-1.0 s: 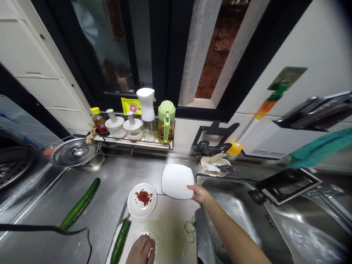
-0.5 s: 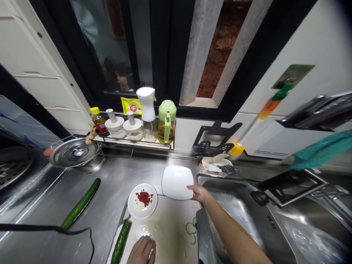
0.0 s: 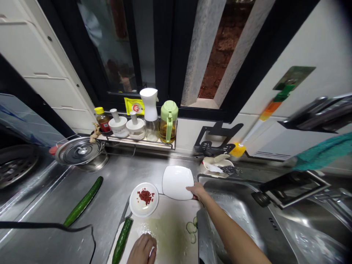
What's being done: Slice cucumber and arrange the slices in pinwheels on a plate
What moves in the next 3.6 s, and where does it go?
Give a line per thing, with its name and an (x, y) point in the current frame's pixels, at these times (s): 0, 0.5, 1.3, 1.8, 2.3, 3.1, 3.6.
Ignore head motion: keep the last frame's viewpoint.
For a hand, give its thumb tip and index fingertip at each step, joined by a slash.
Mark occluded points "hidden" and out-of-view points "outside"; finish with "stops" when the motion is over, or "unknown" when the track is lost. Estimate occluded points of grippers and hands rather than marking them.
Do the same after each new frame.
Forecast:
cucumber with a cut end: (122, 240) (122, 240) (124, 235) (166, 254) (167, 248) stops
kitchen knife: (204, 238) (204, 238) (203, 236) (210, 249) (177, 237) (173, 235) (174, 235)
left hand: (152, 246)/(157, 245) (152, 246)/(156, 246) (126, 235)/(124, 226) (167, 256)/(170, 245) (168, 253)/(170, 240) (171, 254)/(173, 243) (170, 254)/(173, 243)
right hand: (186, 182)/(187, 185) (192, 192)/(195, 193) (200, 260)/(199, 253) outside/(210, 260) outside/(184, 257) outside/(185, 243) (196, 263)/(185, 242)

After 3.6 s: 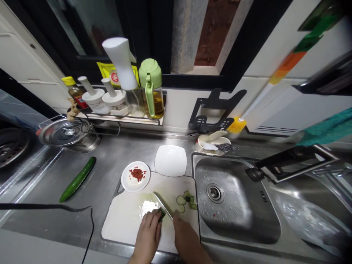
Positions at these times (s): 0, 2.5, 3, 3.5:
kitchen knife: (164, 206) hidden hidden (163, 216)

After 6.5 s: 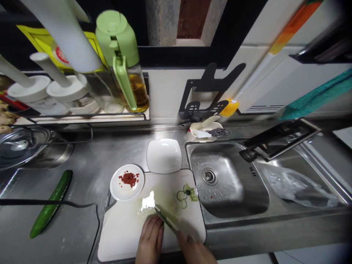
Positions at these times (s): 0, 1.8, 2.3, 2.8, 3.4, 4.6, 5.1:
kitchen knife: (167, 220) hidden hidden (167, 220) (163, 214) hidden hidden

